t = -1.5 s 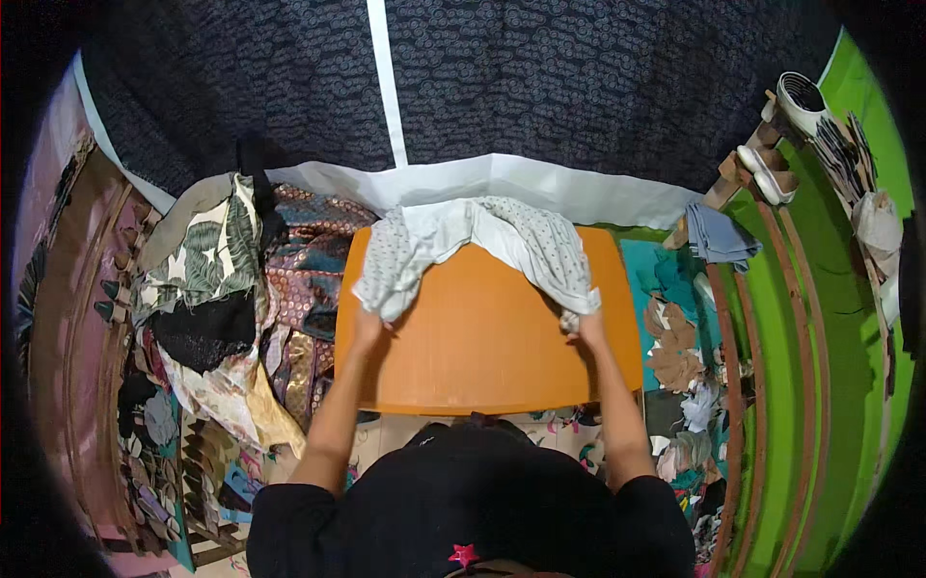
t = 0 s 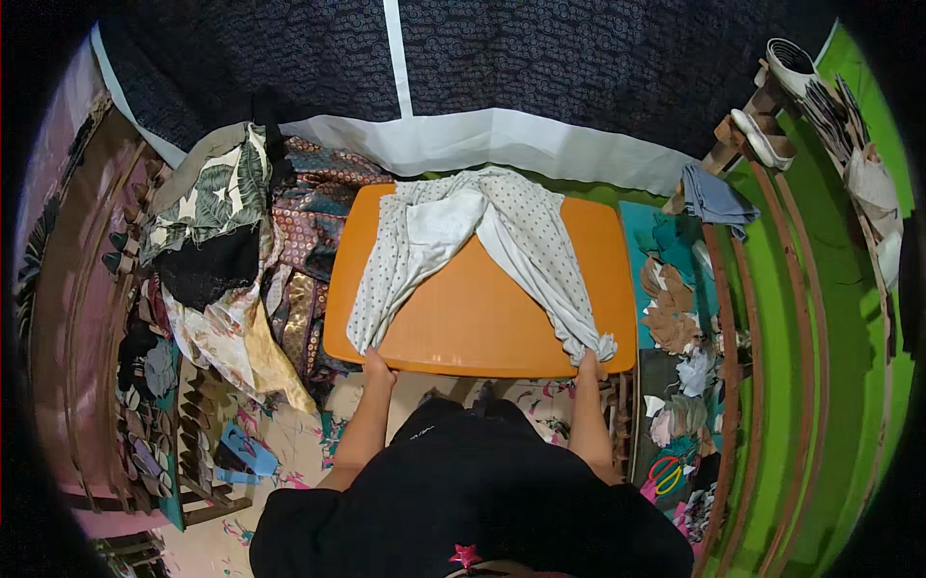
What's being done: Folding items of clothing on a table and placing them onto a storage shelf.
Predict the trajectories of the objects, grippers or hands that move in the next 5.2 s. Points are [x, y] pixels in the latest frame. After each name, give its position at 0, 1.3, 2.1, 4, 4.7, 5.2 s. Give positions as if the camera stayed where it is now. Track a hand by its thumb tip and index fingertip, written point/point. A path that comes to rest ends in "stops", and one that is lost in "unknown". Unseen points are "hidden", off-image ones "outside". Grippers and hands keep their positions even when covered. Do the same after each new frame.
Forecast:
white polka-dot cloth: [475, 210] [487, 284] [500, 145] [494, 192] [490, 248] [467, 258]
left hand: [367, 342]/[376, 345] [344, 266]/[342, 255] [386, 79]/[386, 73] [280, 168]/[287, 167] [234, 239]/[229, 243] [397, 113]/[401, 96]
right hand: [586, 349]/[595, 372] [615, 310]/[617, 305] [612, 141]/[622, 129] [683, 242]/[679, 245] [733, 316]/[739, 326] [592, 150]/[586, 132]

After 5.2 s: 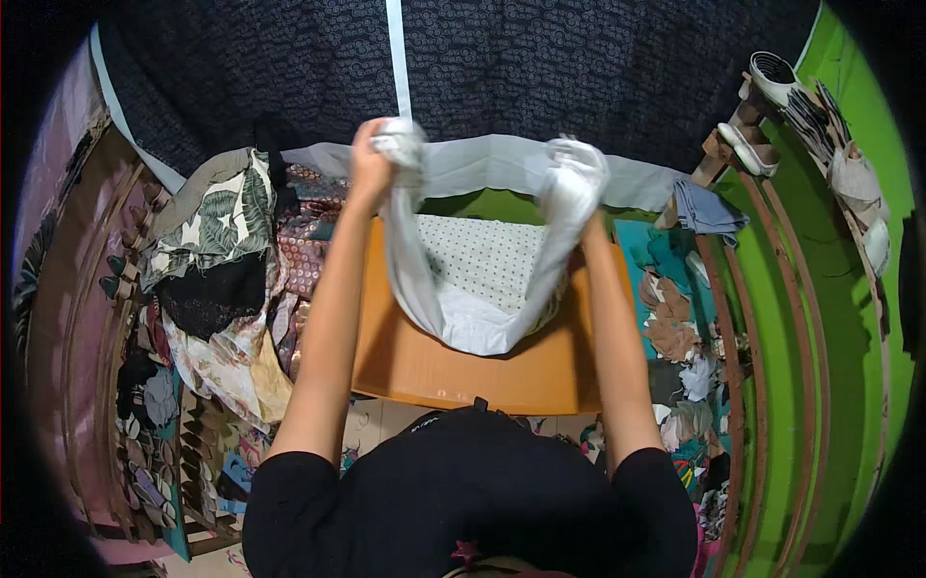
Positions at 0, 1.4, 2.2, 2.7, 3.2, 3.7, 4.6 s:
white polka-dot cloth: [477, 282] [531, 177] [543, 201] [462, 292] [463, 296] [455, 303] [446, 302]
left hand: [401, 142]/[404, 125] [435, 223]/[421, 206] [416, 182]/[402, 147] [352, 321]/[345, 323] [361, 335]/[356, 326] [345, 346]/[341, 342] [356, 335]/[342, 332]
right hand: [590, 171]/[582, 154] [620, 116]/[633, 104] [672, 217]/[678, 210] [559, 389]/[564, 363] [522, 338]/[540, 332] [608, 306]/[605, 312] [504, 302]/[509, 303]

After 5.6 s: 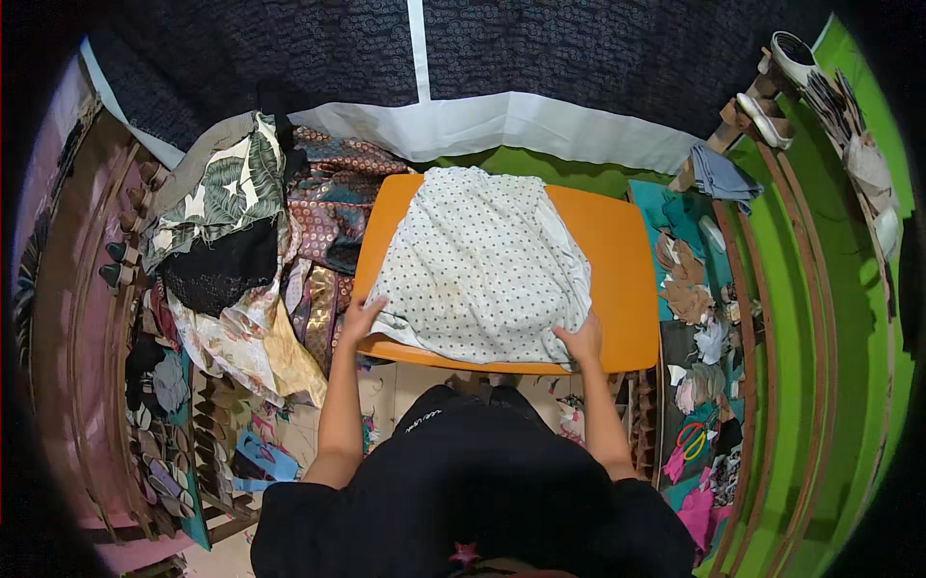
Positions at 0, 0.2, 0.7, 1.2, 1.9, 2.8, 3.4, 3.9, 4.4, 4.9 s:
white polka-dot cloth: [480, 270] [481, 268] [505, 212] [534, 78] [530, 175] [510, 320] [524, 355] [512, 266] [504, 273] [504, 264]
left hand: [377, 299]/[372, 298] [397, 288]/[397, 288] [388, 163]/[406, 167] [417, 21]/[440, 25] [377, 120]/[372, 118] [378, 354]/[382, 346] [359, 338]/[381, 331] [418, 254]/[406, 245] [402, 327]/[396, 307] [465, 297]/[483, 242]
right hand: [557, 327]/[595, 302] [559, 323]/[569, 315] [630, 220]/[617, 210] [647, 78]/[633, 74] [667, 205]/[663, 196] [618, 386]/[632, 353] [659, 370]/[640, 356] [597, 283]/[613, 284] [586, 339]/[604, 330] [514, 321]/[519, 258]

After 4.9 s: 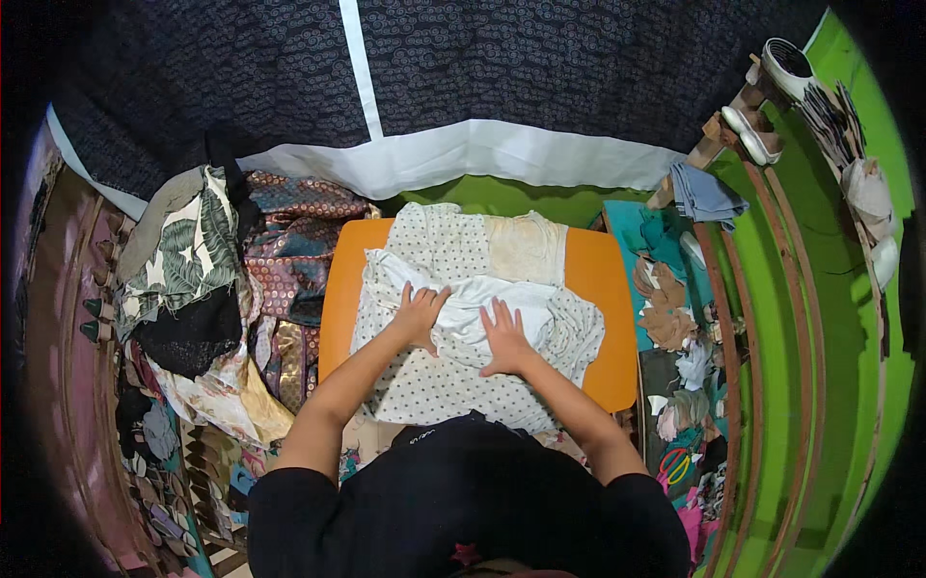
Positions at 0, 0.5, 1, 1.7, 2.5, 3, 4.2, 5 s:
white polka-dot cloth: [470, 315] [468, 310] [470, 312] [468, 275] [460, 311] [460, 329] [457, 341] [455, 342]
left hand: [432, 350]/[447, 293] [434, 341]/[445, 319] [429, 312]/[431, 288] [392, 244]/[371, 218] [372, 362]/[371, 344] [396, 329]/[385, 283] [367, 269]/[357, 269] [385, 264]/[387, 268]
right hand: [484, 372]/[485, 308] [473, 351]/[474, 317] [521, 347]/[517, 316] [524, 260]/[540, 230] [537, 373]/[550, 345] [526, 337]/[549, 296] [538, 291]/[558, 266] [531, 298]/[572, 275]

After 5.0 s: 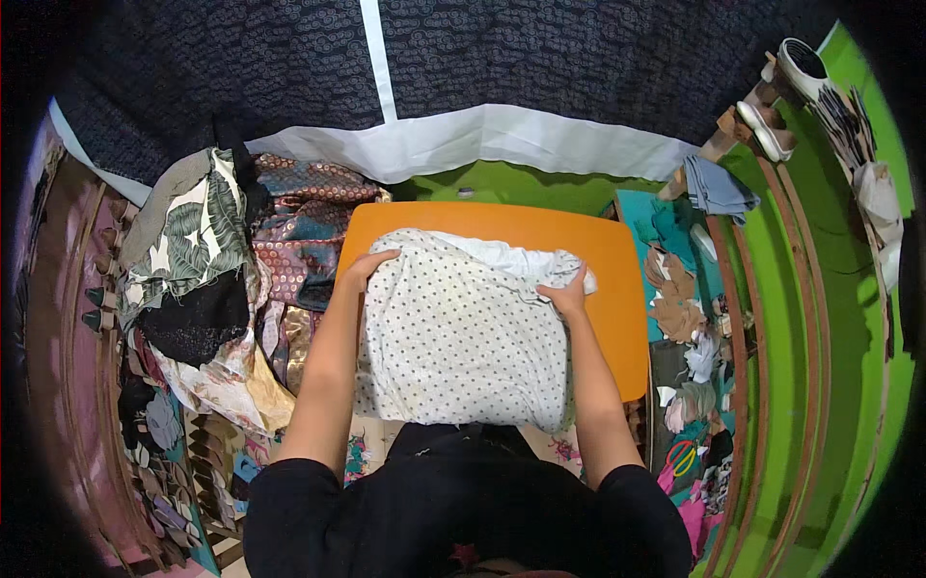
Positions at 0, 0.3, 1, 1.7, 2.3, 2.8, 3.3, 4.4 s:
white polka-dot cloth: [466, 329] [465, 323] [484, 291] [469, 288] [515, 299] [518, 308] [512, 308] [616, 257]
left hand: [396, 250]/[397, 254] [388, 258]/[390, 244] [372, 280]/[379, 272] [385, 284]/[392, 277] [531, 357]/[539, 330] [517, 322]/[522, 287] [489, 339]/[459, 320] [599, 252]/[596, 255]
right hand: [543, 286]/[584, 263] [552, 276]/[561, 254] [579, 322]/[578, 303] [448, 314]/[464, 278] [591, 313]/[563, 315] [524, 285]/[554, 258] [526, 291]/[548, 267] [657, 272]/[634, 264]

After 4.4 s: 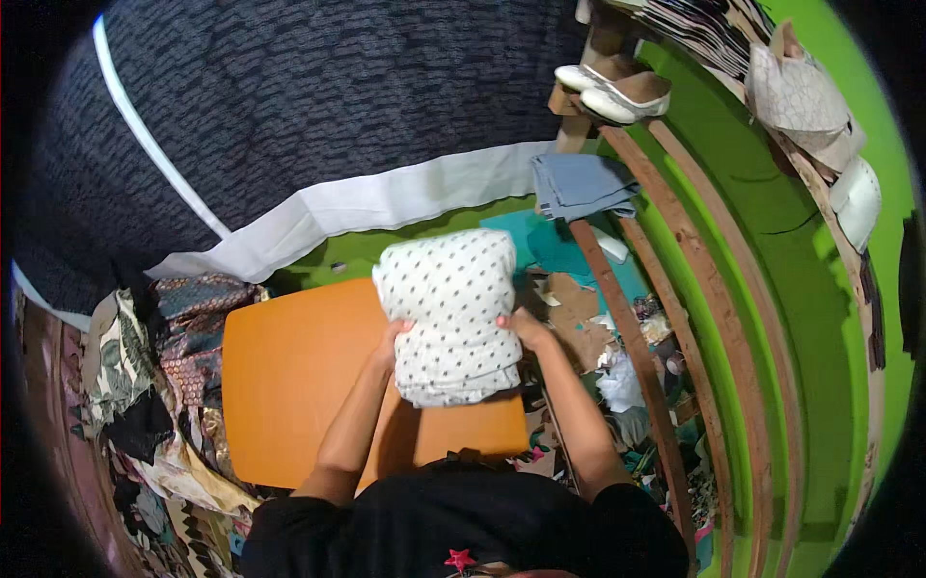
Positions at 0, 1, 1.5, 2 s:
white polka-dot cloth: [450, 315] [600, 170] stops
left hand: [413, 321]/[428, 318] [585, 164]/[560, 161] [606, 181]/[611, 156] [591, 188]/[588, 155]
right hand: [500, 322]/[495, 309] [620, 178]/[613, 190] [609, 185]/[598, 203] [605, 191]/[626, 173]

